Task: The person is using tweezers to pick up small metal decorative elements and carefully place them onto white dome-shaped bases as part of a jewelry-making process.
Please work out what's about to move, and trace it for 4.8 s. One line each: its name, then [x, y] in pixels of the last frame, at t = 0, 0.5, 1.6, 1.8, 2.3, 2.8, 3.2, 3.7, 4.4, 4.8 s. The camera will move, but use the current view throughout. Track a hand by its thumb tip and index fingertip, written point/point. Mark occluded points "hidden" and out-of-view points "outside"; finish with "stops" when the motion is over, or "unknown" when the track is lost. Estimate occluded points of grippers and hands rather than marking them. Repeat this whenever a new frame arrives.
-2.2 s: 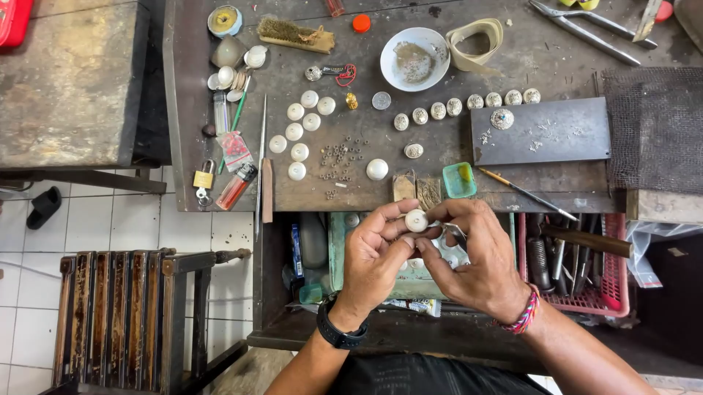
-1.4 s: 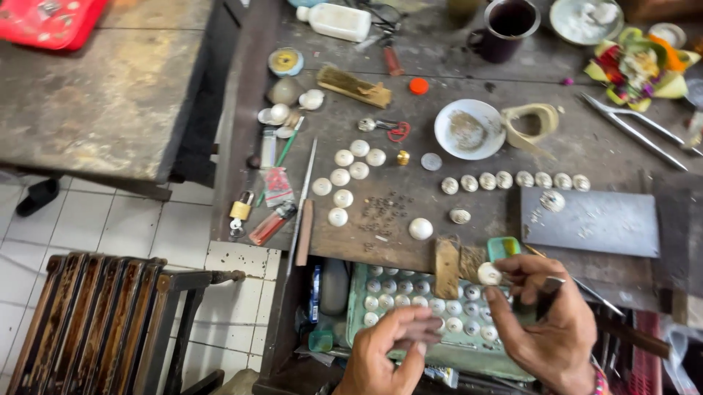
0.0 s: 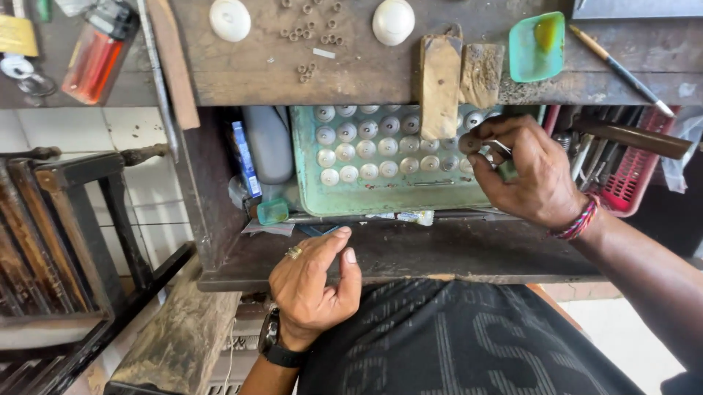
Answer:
metal tweezers: [497, 148] [363, 109] hidden hidden [386, 213] [464, 230] [491, 225] [480, 219] [572, 223] outside
white dome-shaped base: [470, 144] [345, 110] hidden hidden hidden hidden hidden hidden hidden hidden
white dome-shaped base: hidden hidden hidden hidden hidden hidden hidden outside [481, 0] [516, 215]
left hand: [347, 250]/[342, 234] [329, 260]/[324, 245] [322, 253]/[316, 236] [326, 251]/[320, 236] [335, 261]/[326, 243] [287, 60]/[252, 5] unknown
right hand: [473, 155]/[499, 145] [355, 121]/[384, 124] [322, 106]/[315, 72] [332, 103]/[331, 83] [396, 206]/[406, 208] [470, 221]/[472, 223] [506, 210]/[508, 210] [501, 206]/[497, 204] [587, 241]/[551, 215] outside

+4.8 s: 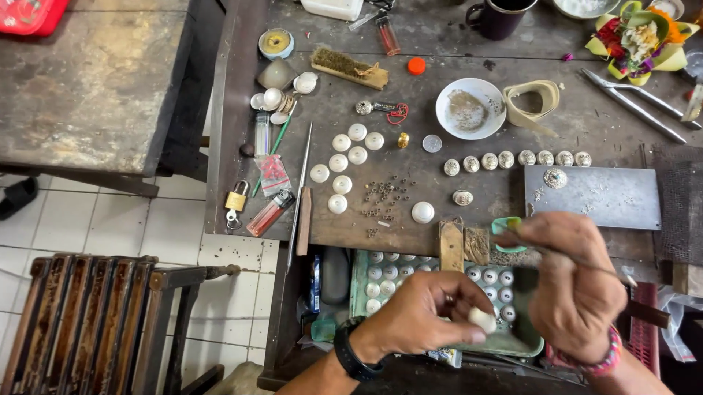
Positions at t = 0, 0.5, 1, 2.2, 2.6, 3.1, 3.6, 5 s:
metal tweezers: [571, 257] [439, 185] [434, 183] [606, 253] [578, 252] [571, 246] [569, 246] [538, 305]
white dome-shaped base: [482, 320] [469, 354] [466, 352] [490, 295] [488, 285] [487, 283] [488, 283] [467, 265]
left hand: [487, 342]/[491, 312] [470, 361]/[484, 355] [467, 359]/[480, 356] [494, 317]/[497, 282] [493, 303]/[492, 274] [492, 301]/[491, 272] [494, 300]/[492, 273] [473, 282]/[471, 249]
right hand: [552, 240]/[523, 240] [427, 185]/[426, 180] [425, 183]/[421, 179] [582, 241]/[591, 240] [561, 243]/[565, 233] [557, 235]/[559, 229] [554, 237]/[556, 228] [509, 293]/[516, 288]

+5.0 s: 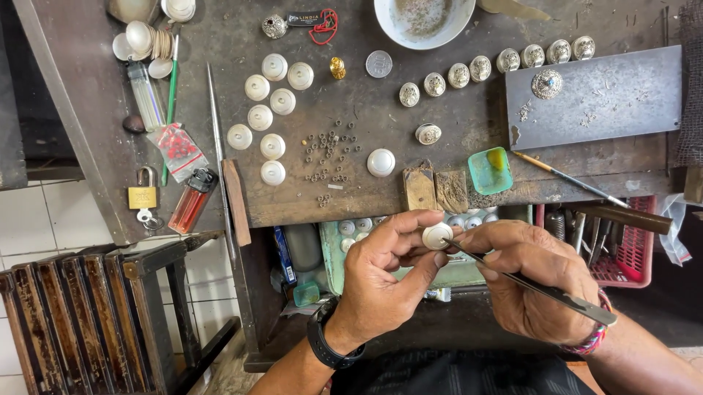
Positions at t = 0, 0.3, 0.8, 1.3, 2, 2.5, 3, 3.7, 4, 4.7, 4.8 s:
metal tweezers: [529, 283] [528, 283] [524, 280] [568, 248] [537, 271] [536, 270] [536, 270] [551, 263] [575, 280] [546, 245] [540, 244]
left hand: [446, 256]/[440, 215] [446, 257]/[440, 217] [446, 255]/[441, 216] [445, 256]/[441, 219] [448, 259]/[439, 224] [451, 260]/[440, 222] [451, 259]/[441, 223] [459, 266]/[440, 233] [456, 263]/[433, 234] [455, 261]/[425, 233] [454, 261]/[424, 232]
right hand: [492, 269]/[501, 263] [489, 269]/[499, 261] [488, 267]/[496, 259] [515, 246]/[547, 235] [498, 265]/[514, 249] [495, 267]/[526, 250] [494, 265]/[514, 247] [521, 262]/[531, 263] [552, 269]/[527, 277] [488, 252]/[516, 235] [483, 251]/[512, 235]

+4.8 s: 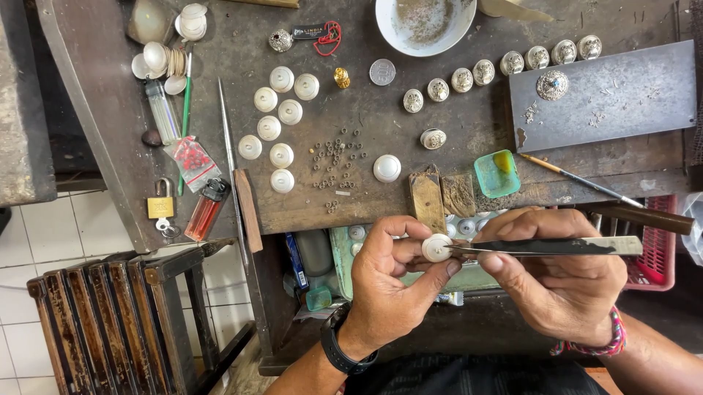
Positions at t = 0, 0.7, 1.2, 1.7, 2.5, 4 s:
metal tweezers: [544, 247] [533, 248] [533, 246] [603, 239] [510, 250] [467, 307]
white dome-shaped base: [436, 248] [438, 248] [438, 246] [441, 244] [453, 245] [438, 296]
left hand: [458, 264]/[427, 236] [457, 265]/[427, 238] [457, 264]/[427, 237] [454, 263]/[437, 233] [453, 265]/[453, 221] [315, 259]/[290, 238]
right hand: [486, 255]/[515, 238] [477, 259]/[501, 240] [477, 258]/[501, 240] [561, 259]/[542, 240] [466, 265]/[515, 270] [443, 311]/[473, 310]

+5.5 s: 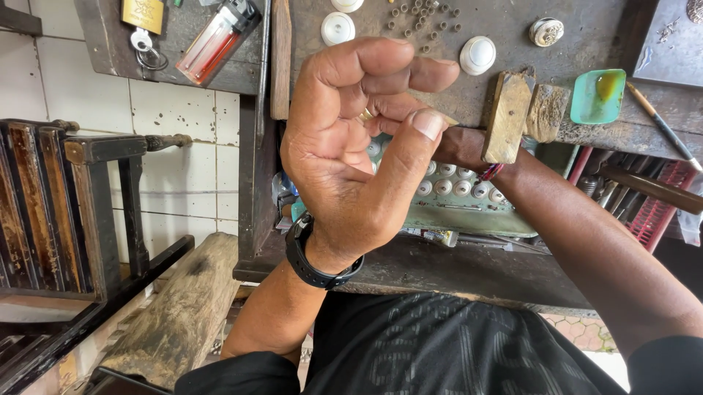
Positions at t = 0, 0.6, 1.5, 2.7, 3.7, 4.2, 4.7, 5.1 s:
metal tweezers: hidden hidden [427, 137] hidden hidden hidden outside outside
white dome-shaped base: hidden hidden hidden [581, 41] hidden hidden hidden [446, 24]
left hand: [432, 114]/[397, 58] [424, 111]/[394, 55] [446, 106]/[417, 57] [573, 67]/[598, 21] [608, 14]/outside unknown
right hand: [436, 121]/[433, 103] [432, 139]/[428, 124] [438, 139]/[430, 119] [555, 235]/[546, 237] [595, 227]/[587, 235] [664, 223]/[608, 205] outside [688, 138]/[702, 104]

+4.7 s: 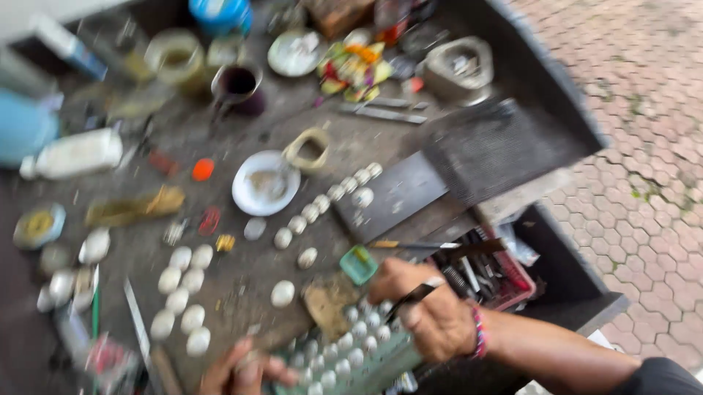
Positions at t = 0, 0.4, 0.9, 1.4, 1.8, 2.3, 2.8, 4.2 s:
metal tweezers: [411, 298] [354, 308] [272, 331] [266, 326] [274, 331] [394, 259] [388, 263] [420, 327]
white dome-shaped base: hidden [160, 392] outside outside [145, 392] [293, 338] [307, 331] [318, 333]
left hand: [247, 370]/[241, 341] outside/[147, 382] outside/[120, 393] outside/[123, 390] outside/[136, 379] [306, 349]/[285, 329] [319, 341]/[299, 321] [332, 345]/[314, 322]
right hand: [409, 317]/[367, 305] [328, 320]/[326, 298] [254, 340]/[252, 331] [248, 331]/[245, 326] [257, 331]/[254, 327] [369, 263]/[373, 254] [368, 261]/[368, 255] [392, 329]/[394, 322]

